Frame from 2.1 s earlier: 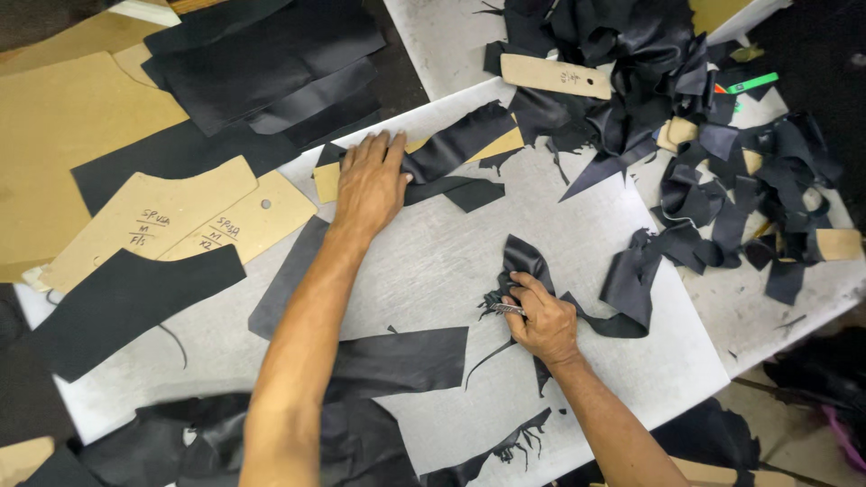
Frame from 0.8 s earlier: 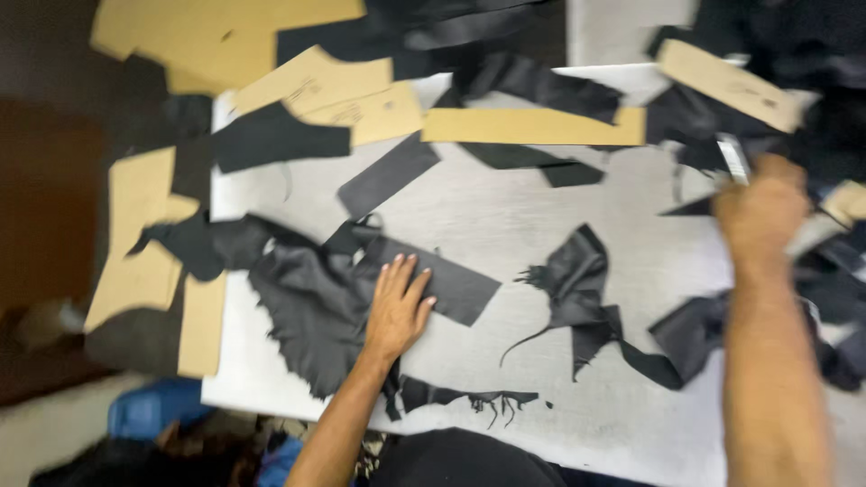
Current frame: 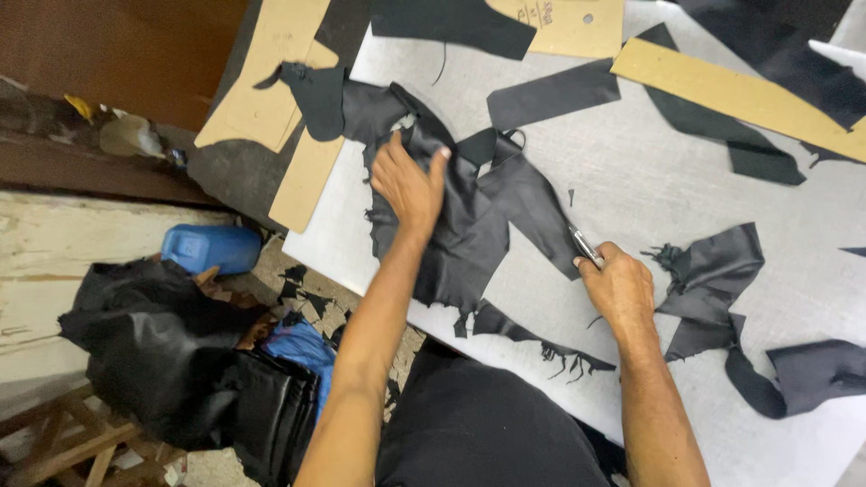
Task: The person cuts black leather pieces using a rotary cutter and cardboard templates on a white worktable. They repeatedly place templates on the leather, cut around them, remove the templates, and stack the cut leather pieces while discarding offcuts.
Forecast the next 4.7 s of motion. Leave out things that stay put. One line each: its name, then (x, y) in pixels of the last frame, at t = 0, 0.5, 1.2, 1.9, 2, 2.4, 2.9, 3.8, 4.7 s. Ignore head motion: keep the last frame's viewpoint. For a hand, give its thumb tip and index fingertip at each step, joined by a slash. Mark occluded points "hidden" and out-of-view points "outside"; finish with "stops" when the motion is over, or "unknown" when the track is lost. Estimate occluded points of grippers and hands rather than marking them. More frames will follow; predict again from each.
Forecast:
metal cutter knife: (586, 248) (667, 335) (653, 364) (716, 466) (711, 467) outside outside outside (636, 464)
large black leather remnant with a long strip: (440, 210) (268, 155) (300, 120) stops
rectangular black leather piece: (537, 210) (589, 293) (542, 319) (542, 302) stops
ragged black leather scrap: (710, 277) (710, 277) (710, 277) (745, 394) (737, 385) (689, 361) (666, 481) (676, 486) hidden
left hand: (450, 158)/(424, 142) (172, 106)/(179, 118) (536, 307)/(541, 298) (780, 381)/(785, 343) (788, 372)/(782, 347) (737, 332)/(746, 323) (678, 452)/(712, 465) outside (754, 436)/(797, 421)
right hand: (580, 265)/(600, 265) (628, 333)/(640, 323) (641, 383)/(663, 360) (713, 467)/(728, 462) (712, 471)/(725, 466) outside outside outside (632, 468)/(635, 470)

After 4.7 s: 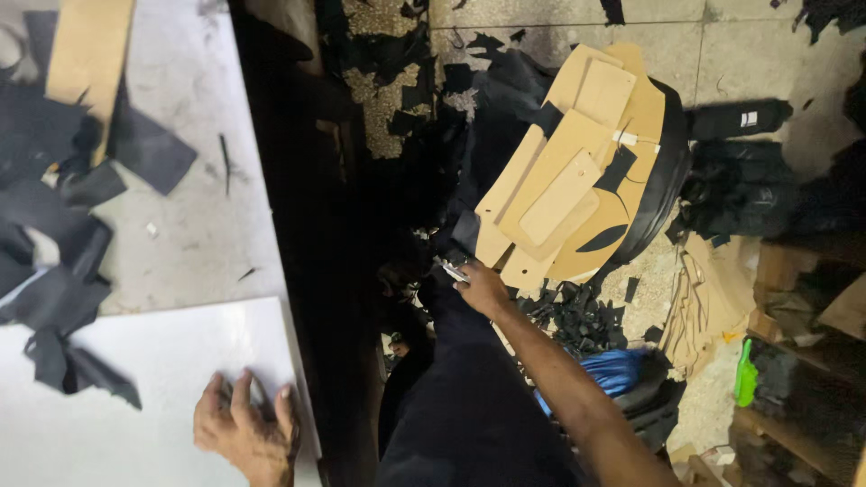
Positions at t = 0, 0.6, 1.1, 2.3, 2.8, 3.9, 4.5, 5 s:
metal cutter knife: (453, 272) hidden hidden outside (130, 375) (141, 312) stops
rectangular black leather piece: (317, 458) (317, 458) (317, 458) (317, 458) (292, 450) (82, 473) stops
wide cardboard template with a hole: (559, 199) hidden hidden outside outside (118, 475) stops
left hand: (282, 384)/(245, 376) (330, 343)/(297, 320) (319, 379)/(288, 355) outside outside outside outside outside
right hand: (456, 278)/(462, 267) (532, 137)/(553, 131) unknown

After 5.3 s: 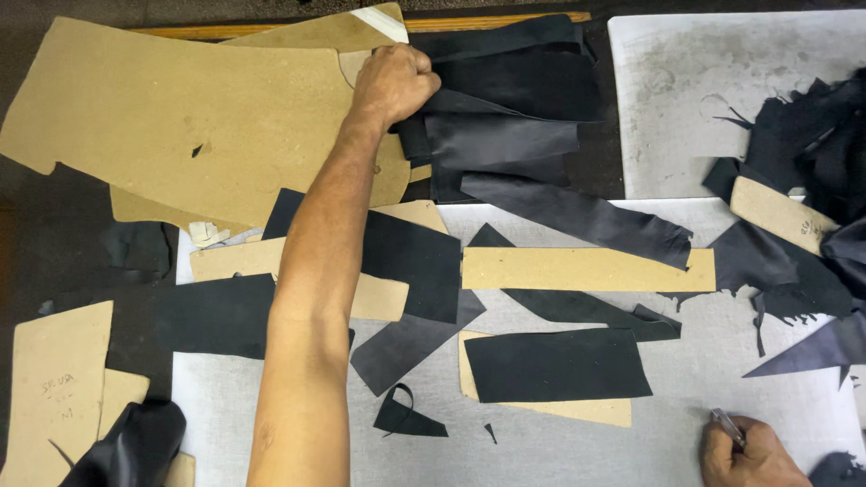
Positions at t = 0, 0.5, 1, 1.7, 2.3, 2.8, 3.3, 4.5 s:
metal cutter knife: (728, 427) (731, 429) (730, 435) (740, 435) (742, 413) (752, 416) hidden hidden
long glossy black leather strip: (579, 216) (579, 216) (579, 216) (581, 222) (573, 262) (541, 279) stops
bunch of wide black leather panels: (503, 84) (494, 86) (490, 103) (490, 103) (490, 103) (482, 98) (468, 61) (254, 78)
left hand: (425, 80)/(426, 84) (432, 70)/(444, 68) (441, 180)/(452, 156) (538, 224)/(549, 214) (561, 262)/(545, 245) (517, 125)/(517, 97) (438, 36)/(453, 20) (219, 66)/(212, 56)
right hand: (720, 428)/(732, 436) (719, 423)/(726, 423) (723, 427)/(732, 434) (737, 428)/(745, 435) (743, 413)/(751, 424) (742, 427)/(781, 421) (598, 203)/(619, 173) (516, 110)/(517, 70)

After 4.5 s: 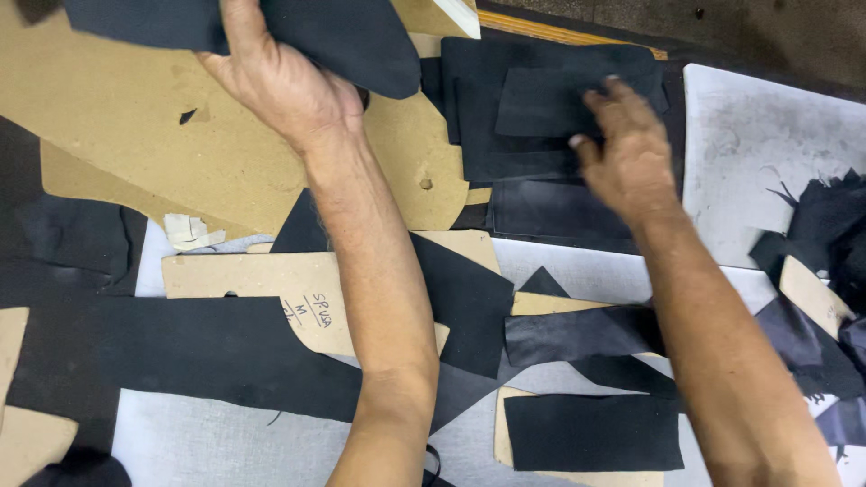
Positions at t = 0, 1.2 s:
left hand: (231, 3)/outside outside
right hand: (575, 144)/(586, 101) (627, 111)/(665, 96)

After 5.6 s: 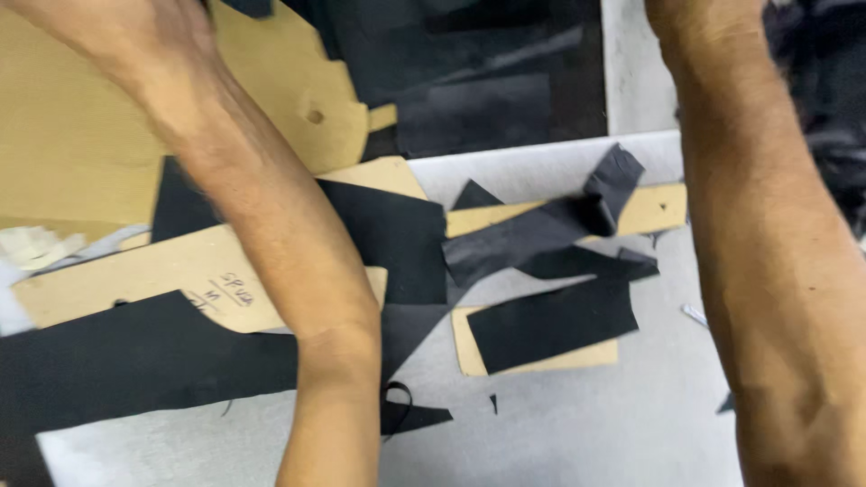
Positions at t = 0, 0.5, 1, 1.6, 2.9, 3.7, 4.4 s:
wide cardboard template with a hole: (544, 361) (527, 338) (567, 353) (787, 429) hidden hidden hidden

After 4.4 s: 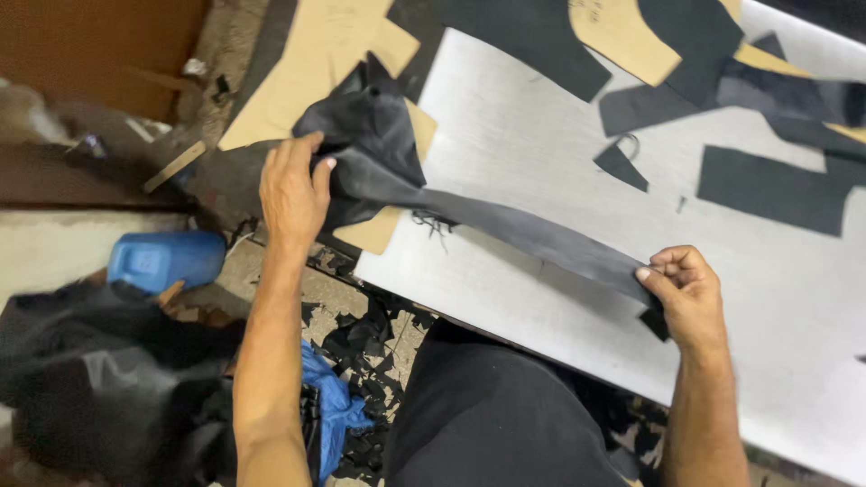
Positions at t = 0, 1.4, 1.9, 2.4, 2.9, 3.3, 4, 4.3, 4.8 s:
metal cutter knife: hidden outside (843, 363) (864, 260) outside outside outside outside outside
large black leather remnant with a long strip: (368, 152) (542, 247) (527, 259) (519, 222) outside stops
rectangular black leather piece: (771, 191) (771, 191) (771, 191) (801, 229) outside outside stops
narrow rounded cardboard template: outside outside outside outside outside outside outside outside (816, 427)
left hand: (331, 164)/(320, 141) (729, 428)/(739, 373) (700, 331)/(717, 306) (450, 123)/(422, 92) (619, 214)/(627, 184) (752, 411)/(771, 388) (729, 398)/(751, 386) (739, 390)/(763, 386) outside/(841, 451)
right hand: (641, 272)/(651, 261) outside (825, 373)/(838, 372) (842, 286)/(865, 300) outside outside outside outside outside

